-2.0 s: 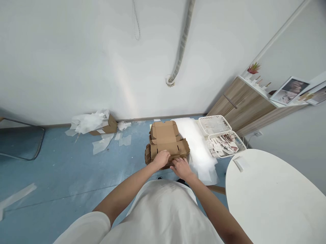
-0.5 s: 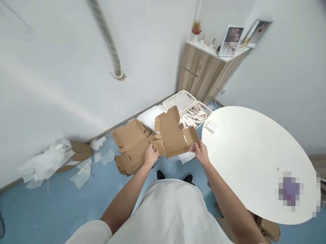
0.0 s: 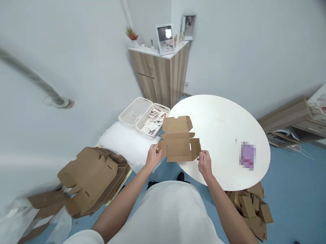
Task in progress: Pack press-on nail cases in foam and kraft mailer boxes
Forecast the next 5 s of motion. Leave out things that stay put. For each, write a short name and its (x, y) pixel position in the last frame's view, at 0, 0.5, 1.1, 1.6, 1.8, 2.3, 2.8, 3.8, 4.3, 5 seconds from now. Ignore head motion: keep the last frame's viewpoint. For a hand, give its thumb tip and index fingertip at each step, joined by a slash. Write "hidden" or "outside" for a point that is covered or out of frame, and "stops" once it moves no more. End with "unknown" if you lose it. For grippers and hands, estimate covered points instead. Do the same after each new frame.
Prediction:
kraft mailer box: (179, 140) (200, 147) (204, 146) (204, 146) (204, 146) (205, 143) (203, 144) (197, 149) (196, 149) (194, 150)
left hand: (161, 151)/(162, 145) (184, 148)/(184, 142) (189, 146)/(188, 139) (192, 163)/(196, 156) (193, 161)/(197, 155) (197, 157)/(201, 142) (194, 157)/(201, 143) (179, 150)/(182, 147) (184, 151)/(183, 147) (180, 153)/(182, 148)
right hand: (201, 153)/(196, 154) (218, 166)/(216, 160) (220, 167)/(225, 162) (222, 150)/(224, 148) (220, 143)/(222, 142) (220, 141)/(217, 139) (214, 150)/(221, 143) (197, 167)/(202, 152) (192, 169)/(200, 151) unknown

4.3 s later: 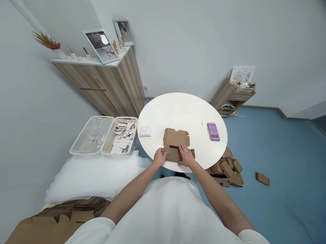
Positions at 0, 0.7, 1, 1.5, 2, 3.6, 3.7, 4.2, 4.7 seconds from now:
kraft mailer box: (175, 146) (174, 147) (174, 147) (175, 146) (177, 146) (185, 141) (186, 138) (187, 131) (187, 130)
left hand: (165, 153)/(164, 149) (163, 156)/(163, 151) (168, 158)/(164, 145) (170, 163)/(167, 144) (174, 163)/(169, 144) (185, 155)/(174, 143) (184, 153)/(176, 143) (183, 147)/(178, 137) (182, 148)/(175, 138)

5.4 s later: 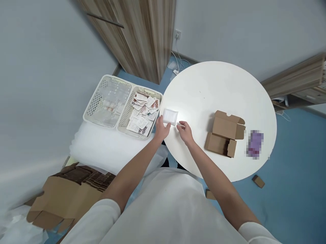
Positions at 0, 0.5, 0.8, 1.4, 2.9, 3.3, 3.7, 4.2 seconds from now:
kraft mailer box: (224, 134) (224, 134) (224, 134) (224, 134) (225, 134) (227, 136) (228, 148) (222, 153)
white foam-wrapped packet: (170, 117) (171, 120) (177, 126) (226, 144) (226, 148) (226, 148) (226, 148) hidden
left hand: (169, 124)/(163, 115) (167, 125)/(166, 120) (173, 131)/(171, 126) (221, 150)/(219, 142) (218, 125)/(213, 126) (220, 124)/(218, 127) (217, 134)/(220, 138) (216, 154)/(213, 145)
right hand: (178, 125)/(179, 123) (175, 127)/(176, 125) (182, 132)/(182, 131) (229, 151)/(227, 149) (250, 133)/(240, 133) (251, 135)/(237, 132) (255, 148)/(239, 143) (235, 160)/(233, 151)

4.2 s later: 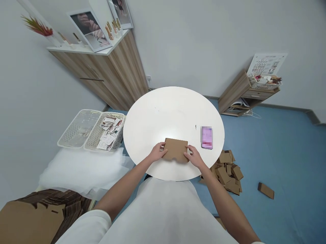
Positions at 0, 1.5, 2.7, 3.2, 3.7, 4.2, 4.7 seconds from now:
kraft mailer box: (176, 150) (165, 154) (165, 150) (166, 152) (171, 160) (170, 160) (200, 164)
left hand: (167, 150)/(166, 144) (154, 154)/(156, 144) (154, 148)/(155, 142) (154, 151)/(157, 145) (161, 164)/(160, 155) (163, 163)/(161, 152) (195, 169)/(191, 152)
right hand: (185, 153)/(185, 146) (175, 159)/(177, 151) (176, 155)/(178, 150) (176, 158)/(179, 150) (178, 170)/(186, 162) (177, 167)/(183, 159) (212, 176)/(216, 167)

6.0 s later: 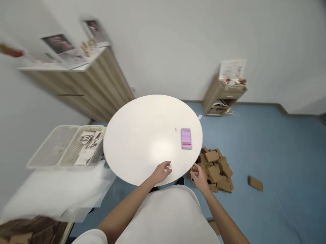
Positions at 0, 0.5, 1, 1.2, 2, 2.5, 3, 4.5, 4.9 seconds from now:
clear press-on nail case: hidden hidden hidden hidden (68, 160) (83, 156) (81, 155) (136, 161) (150, 155)
left hand: (171, 170)/(171, 163) (136, 177)/(137, 170) (111, 189)/(112, 182) (86, 200)/(90, 191) (67, 173)/(66, 169) unknown
right hand: (192, 172)/(194, 164) (144, 178)/(142, 174) (128, 179)/(127, 176) (106, 182)/(107, 179) (82, 166)/(83, 162) (90, 155)/(90, 153) (91, 156)/(92, 152) (141, 163)/(145, 164) (151, 167)/(149, 161)

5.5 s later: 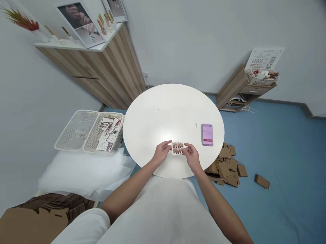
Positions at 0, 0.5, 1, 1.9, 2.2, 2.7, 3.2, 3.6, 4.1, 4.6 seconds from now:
clear press-on nail case: (178, 148) (178, 148) (151, 146) (136, 146) (134, 138) (133, 136) stops
left hand: (172, 146)/(173, 142) (173, 156)/(173, 140) (148, 151)/(146, 139) (134, 152)/(133, 144) (132, 145)/(131, 137) (130, 142)/(129, 134) (126, 143)/(125, 135) (120, 162)/(119, 156) (106, 179)/(107, 172) (74, 197)/(78, 188)
right hand: (184, 149)/(184, 145) (183, 150)/(185, 143) (157, 152)/(157, 140) (139, 152)/(143, 144) (136, 145)/(139, 138) (134, 143)/(138, 135) (135, 146)/(138, 138) (142, 157)/(141, 155) (129, 163)/(130, 162) (107, 182)/(109, 180)

